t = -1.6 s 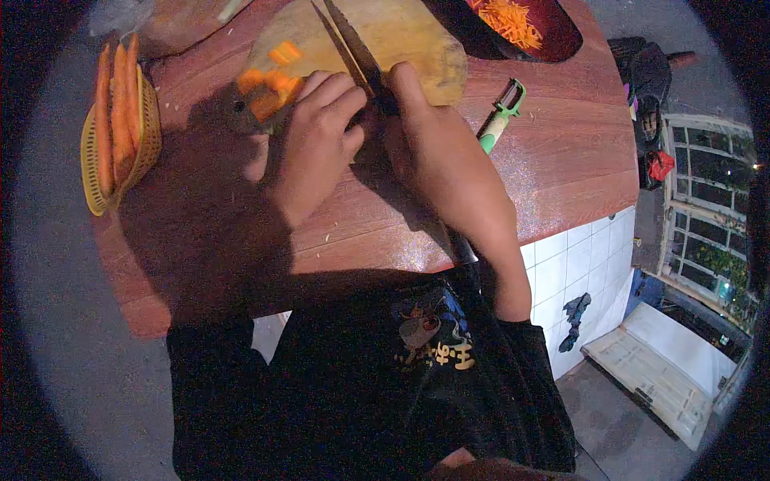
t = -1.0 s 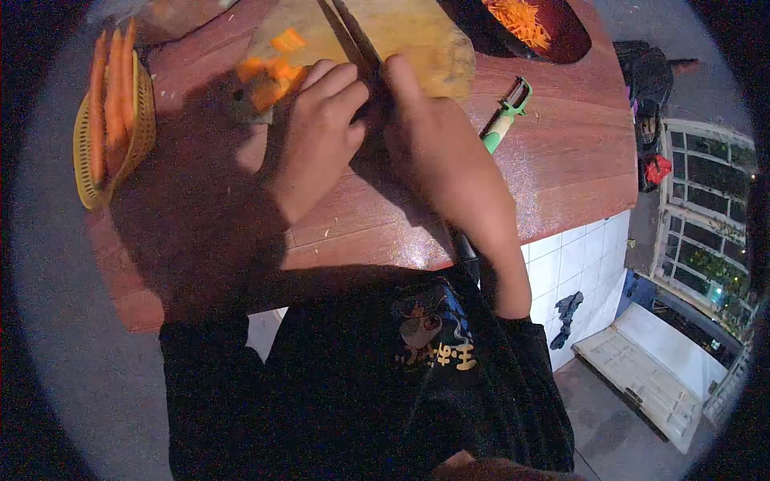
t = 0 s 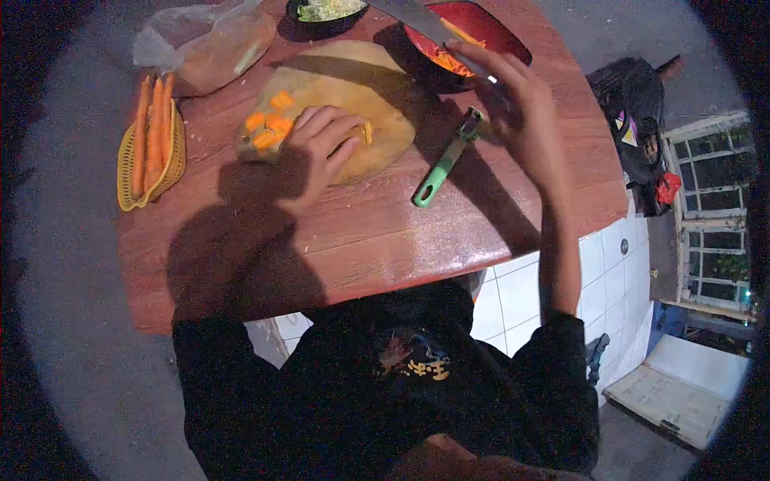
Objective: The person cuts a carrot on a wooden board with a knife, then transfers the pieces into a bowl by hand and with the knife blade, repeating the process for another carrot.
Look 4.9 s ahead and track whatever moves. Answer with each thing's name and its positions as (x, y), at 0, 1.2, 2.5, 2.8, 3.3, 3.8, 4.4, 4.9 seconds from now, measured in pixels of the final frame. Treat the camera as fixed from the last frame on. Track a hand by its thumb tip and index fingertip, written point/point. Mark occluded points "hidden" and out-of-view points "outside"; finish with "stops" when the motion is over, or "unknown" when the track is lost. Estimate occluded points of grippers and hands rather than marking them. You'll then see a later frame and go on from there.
large steel kitchen knife: (439, 32) (519, 47) (526, 63) (520, 54) (545, 63) (570, 74) hidden hidden
bunch of thin carrot strips: (460, 32) (529, 40) hidden hidden hidden hidden hidden hidden
small pinch of carrot strips: (368, 132) hidden hidden hidden hidden (363, 128) (357, 148) hidden
left hand: (351, 141)/(359, 121) (333, 154)/(333, 148) (495, 15)/(492, 4) (460, 15)/(464, 3) (323, 122)/(337, 111) (361, 134)/(377, 117) (356, 154)/(366, 138) (363, 189)/(361, 157)
right hand: (481, 92)/(460, 51) (520, 91)/(525, 56) (523, 97)/(521, 68) (532, 85)/(524, 58) (563, 87)/(555, 57) (573, 87)/(564, 53) (575, 98)/(563, 59) (575, 89)/(565, 54)

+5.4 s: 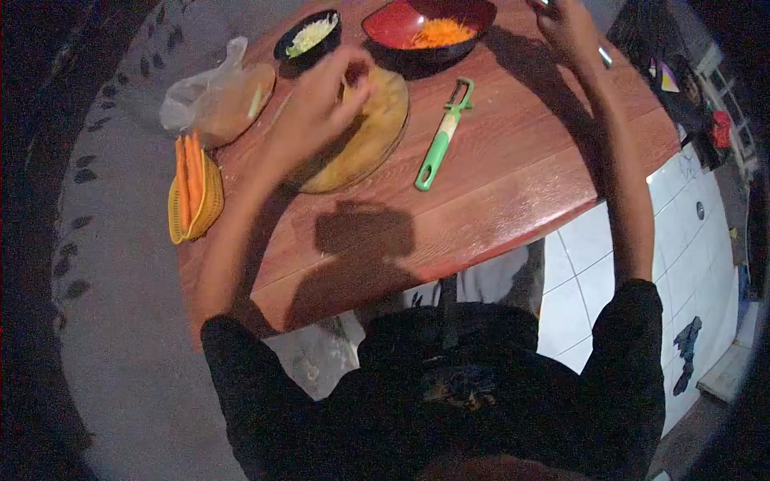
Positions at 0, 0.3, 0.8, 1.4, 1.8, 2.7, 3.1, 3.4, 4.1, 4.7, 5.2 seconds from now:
large steel kitchen knife: (543, 2) outside outside outside outside outside outside outside outside outside (436, 6)
pile of flat carrot slices: (296, 156) (296, 156) (296, 156) (296, 156) (296, 156) (296, 156) (268, 161) (271, 156) (282, 154) stops
left hand: (374, 89)/(365, 65) (427, 7)/outside (445, 46)/(456, 26) (436, 24)/(444, 20) (442, 29)/(448, 18) (279, 159)/(279, 135) (276, 148)/(276, 140) (268, 132)/(273, 134) (275, 139)/(278, 139) (275, 172)/(263, 171) (275, 179)/(267, 159)
right hand: (546, 12)/outside (552, 14)/outside (540, 10)/outside (540, 9)/outside (551, 14)/outside (519, 5)/outside (507, 4)/outside (517, 13)/outside (506, 3)/outside (500, 6)/outside (492, 22)/(458, 6)

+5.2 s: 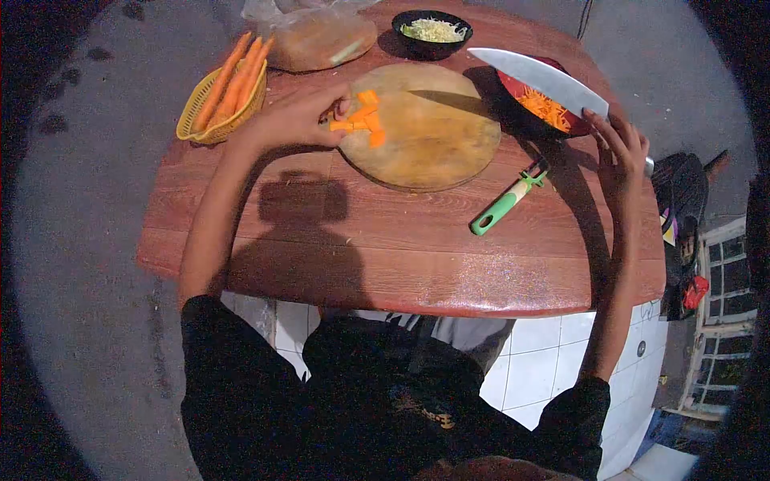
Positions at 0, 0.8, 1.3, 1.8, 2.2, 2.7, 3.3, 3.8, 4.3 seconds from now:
large steel kitchen knife: (571, 95) (560, 101) (555, 105) (555, 106) (577, 95) (579, 92) (575, 92) (551, 107) (560, 105)
left hand: (336, 138)/(339, 114) (359, 95)/(364, 85) (371, 107)/(369, 100) (361, 114)/(365, 91) (253, 389)/(270, 389) (255, 375)/(265, 377) (277, 355)/(282, 359) (353, 274)/(355, 252) (375, 101)/(371, 76)
right hand: (599, 136)/(589, 110) (583, 147)/(578, 115) (583, 152)/(573, 117) (581, 153)/(572, 119) (604, 140)/(591, 110) (587, 145)/(593, 108) (591, 148)/(588, 109) (580, 167)/(569, 120) (590, 167)/(578, 117)

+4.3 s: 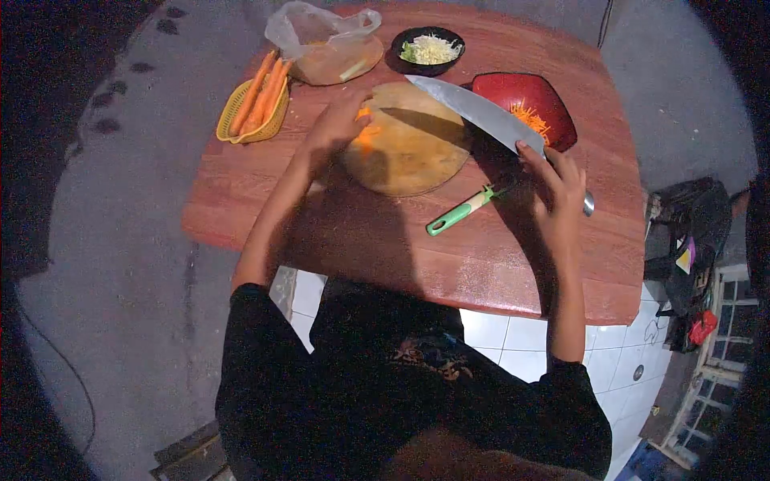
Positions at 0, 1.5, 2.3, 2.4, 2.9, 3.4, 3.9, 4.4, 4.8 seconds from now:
large steel kitchen knife: (510, 132) (424, 147) (422, 147) (422, 149) (422, 149) (422, 154) (420, 147) (417, 141) (416, 133)
carrot piece: hidden (411, 145) (404, 163) (405, 154) (404, 158) (404, 155) (413, 156) (421, 158) (421, 149)
left hand: (371, 117)/(369, 95) (417, 152)/(419, 117) (404, 143)/(415, 147) (409, 137)/(422, 144) (414, 154)/(421, 143) (413, 161)/(417, 137) (408, 138)/(419, 149) (408, 134)/(416, 143) (396, 132)/(404, 142)
right hand: (539, 189)/(522, 145) (425, 187)/(432, 150) (421, 210)/(427, 160) (421, 214)/(425, 165) (417, 204)/(420, 176) (399, 204)/(420, 164) (411, 196)/(415, 164) (396, 182)/(398, 162) (391, 180)/(405, 143)

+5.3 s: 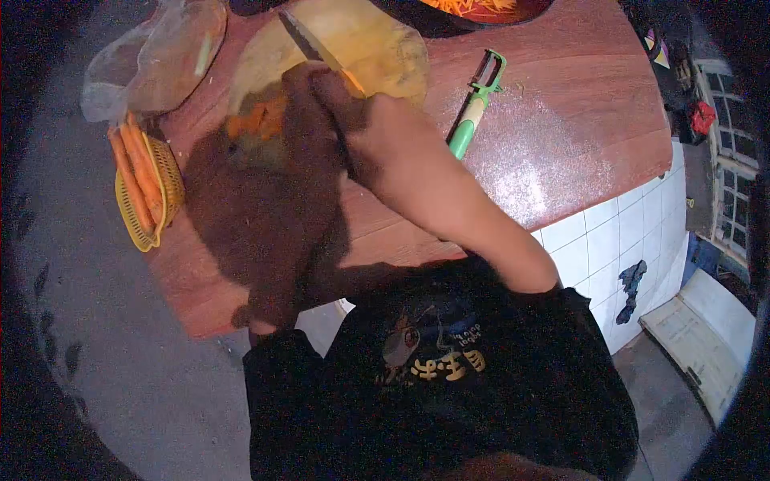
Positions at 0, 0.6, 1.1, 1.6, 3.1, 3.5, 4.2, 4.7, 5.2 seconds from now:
large steel kitchen knife: (334, 70) (339, 74) (332, 73) (330, 75) (323, 81) (324, 86) (337, 85) outside outside
carrot piece: (353, 82) (356, 89) (352, 88) (350, 90) (345, 94) (344, 97) (425, 34) outside outside
left hand: (309, 75)/(325, 78) (311, 76)/(324, 77) (322, 74)/(330, 76) (314, 85)/(328, 85) (279, 85)/(317, 80) (268, 86)/(310, 76) (328, 87)/(303, 74) (337, 95)/(316, 65) (339, 113)/(357, 85)
right hand: (346, 150)/(326, 91) (336, 135)/(323, 118) (342, 146)/(313, 79) (336, 155)/(310, 87) (325, 145)/(308, 96) (326, 149)/(309, 97) (347, 130)/(347, 87) (522, 23)/outside (552, 10)/outside

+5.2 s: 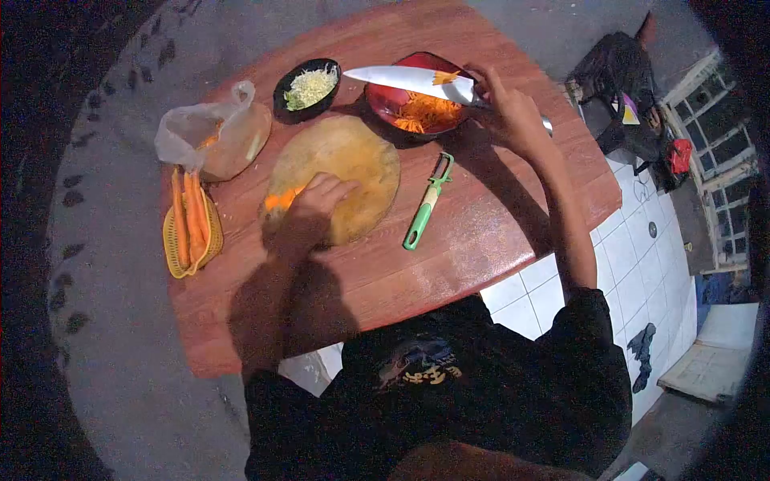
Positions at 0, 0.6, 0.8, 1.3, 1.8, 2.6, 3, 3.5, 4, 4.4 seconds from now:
large steel kitchen knife: (443, 88) (455, 100) (457, 100) (457, 112) (465, 110) (467, 116) (472, 101) (521, 86) (528, 86) (529, 84)
carrot piece: (445, 79) (463, 91) (461, 93) (452, 98) (455, 93) hidden hidden hidden hidden hidden
left hand: (343, 199)/(354, 181) (342, 187)/(342, 176) (341, 135)/(345, 132) (444, 74)/(448, 69) (457, 97)/(449, 95) (428, 77)/(429, 69) (399, 55)/(404, 37) (351, 189)/(355, 169) (398, 102)/(398, 86) (430, 120)/(443, 99)
right hand: (475, 111)/(473, 70) (492, 128)/(488, 87) (488, 126)/(484, 85) (480, 132)/(474, 90) (478, 129)/(477, 80) (479, 135)/(474, 87) (504, 130)/(498, 80) (525, 107)/(538, 65) (532, 104)/(548, 65) (531, 106)/(548, 67)

